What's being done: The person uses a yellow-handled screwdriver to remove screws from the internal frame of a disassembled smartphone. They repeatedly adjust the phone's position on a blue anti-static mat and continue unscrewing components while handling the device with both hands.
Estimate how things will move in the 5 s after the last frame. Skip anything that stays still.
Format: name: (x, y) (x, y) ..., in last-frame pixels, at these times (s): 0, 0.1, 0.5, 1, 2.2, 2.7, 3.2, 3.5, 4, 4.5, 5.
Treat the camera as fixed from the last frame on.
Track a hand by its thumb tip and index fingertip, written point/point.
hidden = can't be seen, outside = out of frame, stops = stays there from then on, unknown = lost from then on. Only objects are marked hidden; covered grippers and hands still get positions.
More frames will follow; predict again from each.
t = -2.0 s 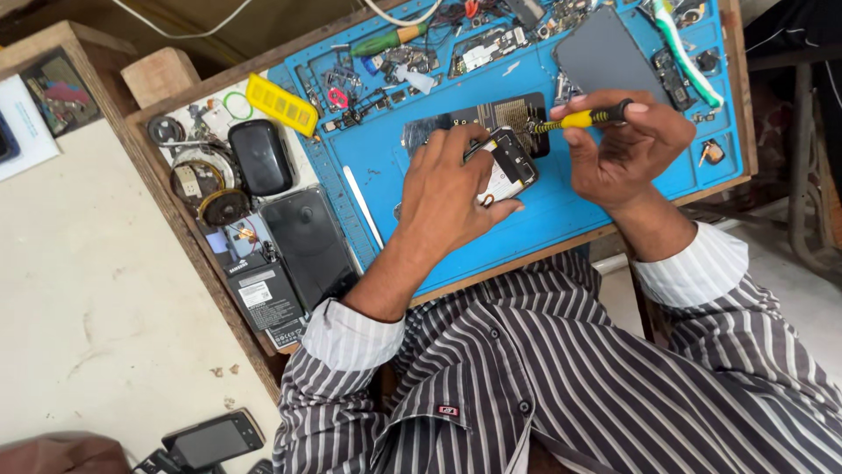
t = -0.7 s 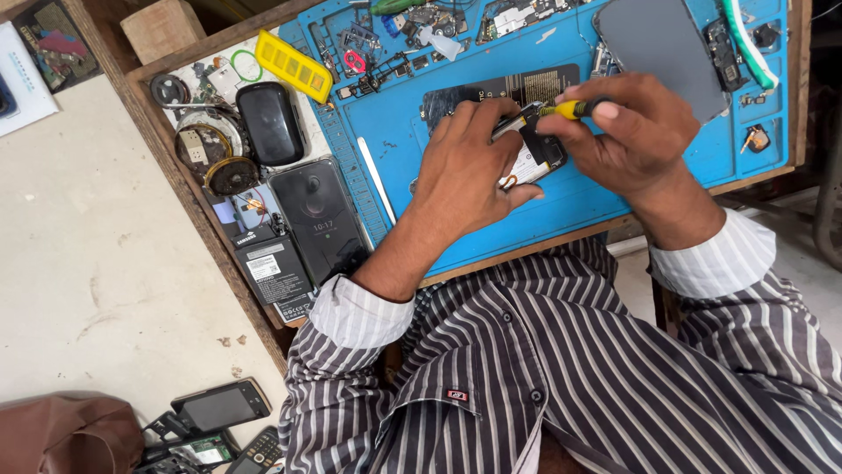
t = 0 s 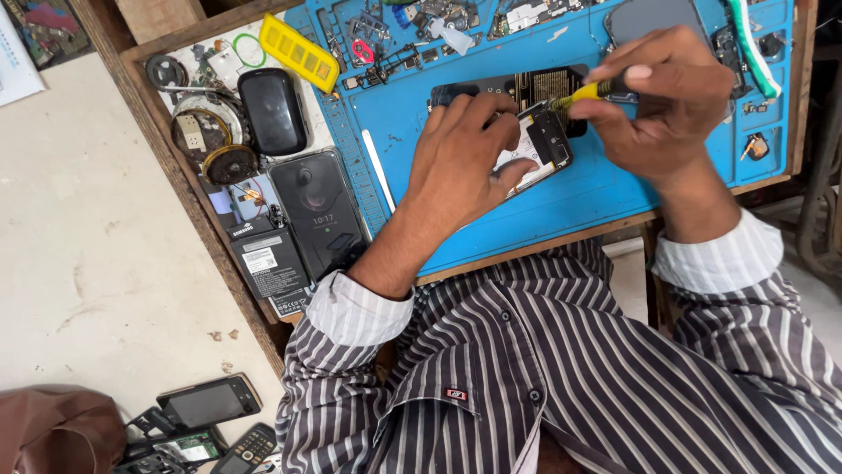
yellow and black screwdriver: (585, 92) (576, 111) (566, 104) (582, 104) (604, 92) (606, 101) (592, 112) (568, 118) (582, 90) (572, 99) (569, 97)
disassembled smartphone: (500, 158) (499, 160) (499, 162) (496, 161) (486, 163) (486, 163) (485, 156) (476, 163) (468, 154) stops
left hand: (531, 171)/(507, 149) (530, 167)/(510, 142) (530, 161)/(511, 137) (531, 163)/(512, 134) (424, 147)/(409, 141) (391, 143)/(377, 131) (503, 196)/(496, 126) (500, 192)/(496, 126) (495, 170)/(495, 108) (526, 142)/(520, 95) (527, 135)/(521, 89)
right hand: (576, 113)/(636, 69) (578, 112)/(610, 92) (584, 110)/(614, 88) (583, 106)/(630, 77) (603, 104)/(660, 82) (601, 113)/(658, 90) (573, 144)/(633, 105) (554, 152)/(598, 114) (558, 103)/(602, 86) (549, 134)/(604, 96) (565, 106)/(588, 87)

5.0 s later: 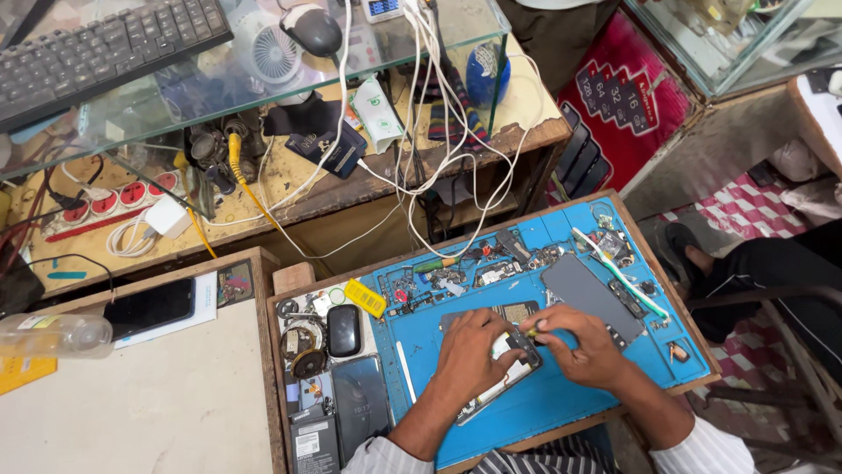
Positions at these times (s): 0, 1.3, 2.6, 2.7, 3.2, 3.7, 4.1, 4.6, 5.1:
yellow and black screwdriver: (534, 332) (541, 331) (553, 333) (560, 329) (570, 321) (568, 319) (558, 325) (567, 340) (593, 354)
left hand: (520, 358)/(510, 332) (522, 352)/(515, 331) (437, 345)/(434, 339) (434, 342)/(432, 338) (441, 349)/(443, 342) (442, 355)/(447, 346) (509, 397)/(495, 350) (511, 407)/(503, 356) (512, 404)/(506, 362)
right hand: (536, 339)/(540, 324) (539, 337)/(557, 320) (552, 341)/(574, 322) (558, 338)/(583, 319) (564, 325)/(593, 309) (563, 326)/(591, 312) (552, 335)/(581, 319) (561, 349)/(589, 330) (595, 355)/(586, 347)

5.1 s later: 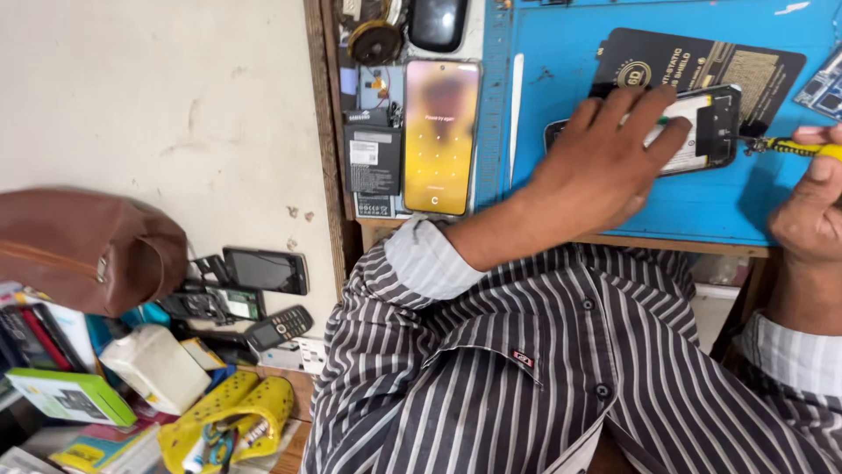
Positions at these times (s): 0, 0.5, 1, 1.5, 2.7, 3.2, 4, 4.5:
yellow and black screwdriver: (824, 151) outside (835, 155) (840, 136) (746, 150) (777, 141) (777, 144) (772, 137)
disassembled smartphone: (642, 137) (644, 141) (648, 144) (648, 137) (622, 148) (634, 139) (632, 133) (630, 128)
left hand: (639, 176)/(677, 120) (644, 187)/(673, 127) (646, 188)/(674, 125) (648, 177)/(675, 113) (672, 191)/(707, 123) (689, 183)/(713, 127) (693, 169)/(711, 131) (694, 166)/(710, 123)
right hand: (833, 157)/(819, 133) (804, 143)/outside (802, 160)/outside (788, 161)/outside (740, 161)/(804, 152) (756, 149)/(835, 144) (756, 158)/(832, 153) (763, 154)/outside

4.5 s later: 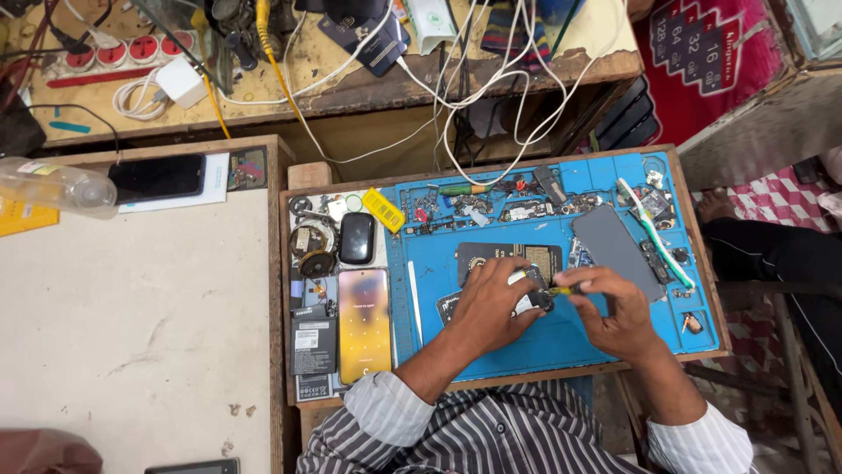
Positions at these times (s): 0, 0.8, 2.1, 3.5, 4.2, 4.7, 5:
yellow and black screwdriver: (563, 290) (581, 289) (599, 296) (585, 303) (575, 302) (565, 303) (567, 303)
disassembled smartphone: (495, 300) (498, 301) (503, 320) stops
left hand: (539, 316)/(534, 290) (542, 315)/(539, 302) (541, 315)/(546, 312) (540, 329)/(544, 302) (543, 323)/(546, 297) stops
right hand: (567, 301)/(589, 283) (577, 306)/(610, 292) (593, 310)/(626, 294) (578, 314)/(609, 299) (569, 316)/(596, 300) (573, 311)/(587, 301) (572, 320)/(590, 299)

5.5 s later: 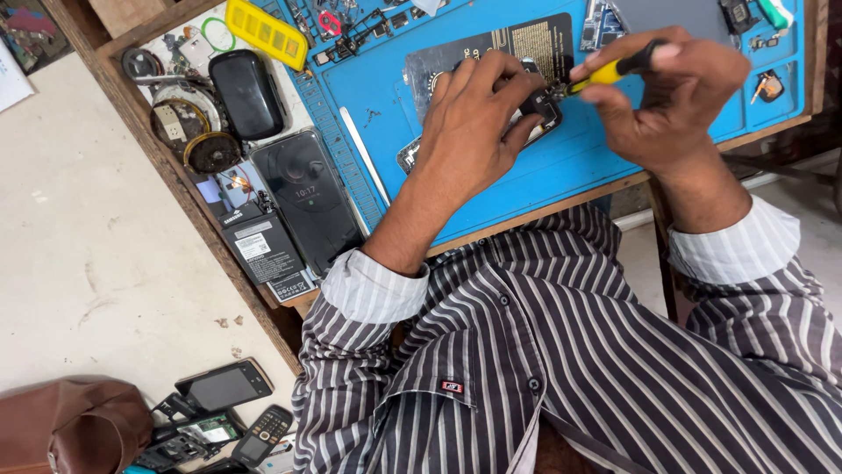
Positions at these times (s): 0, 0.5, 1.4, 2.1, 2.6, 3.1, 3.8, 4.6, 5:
yellow and black screwdriver: (606, 74) (616, 70) (613, 61) (617, 55) (621, 59) (611, 64) (610, 61) (637, 57) (635, 60)
disassembled smartphone: (479, 128) (480, 126) (483, 109) (484, 101) (487, 99) (488, 97) (489, 99) (491, 106) (493, 109)
left hand: (544, 121)/(550, 76) (540, 117)/(548, 71) (554, 129)/(561, 39) (556, 124)/(552, 33) (562, 119)/(556, 32) (560, 123)/(557, 35) (559, 126)/(558, 42) (555, 138)/(555, 59) (557, 139)/(557, 59)
right hand: (582, 110)/(654, 59) (599, 96)/(669, 58) (593, 74)/(658, 47) (589, 72)/(662, 47) (596, 70)/(671, 52) (585, 74)/(658, 61) (585, 71)/(654, 50) (613, 77)/(692, 45) (613, 75)/(687, 48)

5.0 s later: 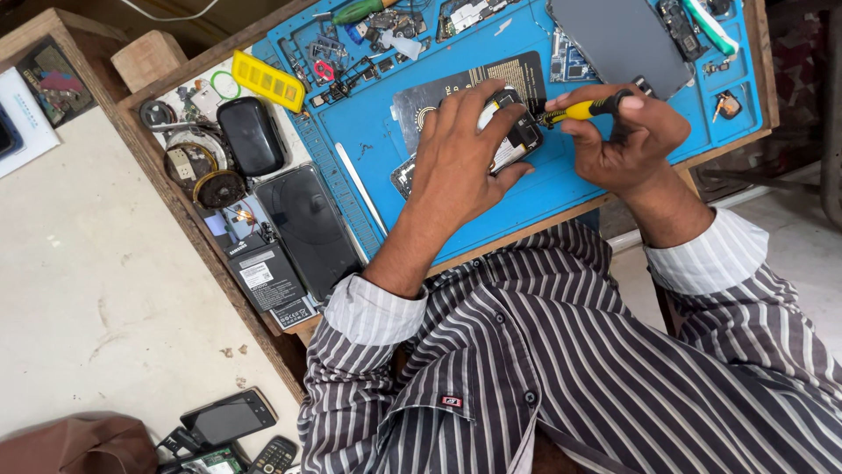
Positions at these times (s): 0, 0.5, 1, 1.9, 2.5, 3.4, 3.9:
yellow and black screwdriver: (580, 111) (577, 115) (580, 115) (558, 120) (544, 123) (552, 116) (536, 117)
right hand: (565, 123)/(619, 101) (564, 127)/(616, 106) (564, 130)/(621, 108) (544, 136)/(581, 107) (533, 150)/(566, 111) (545, 129)/(581, 102) (530, 132)/(577, 93)

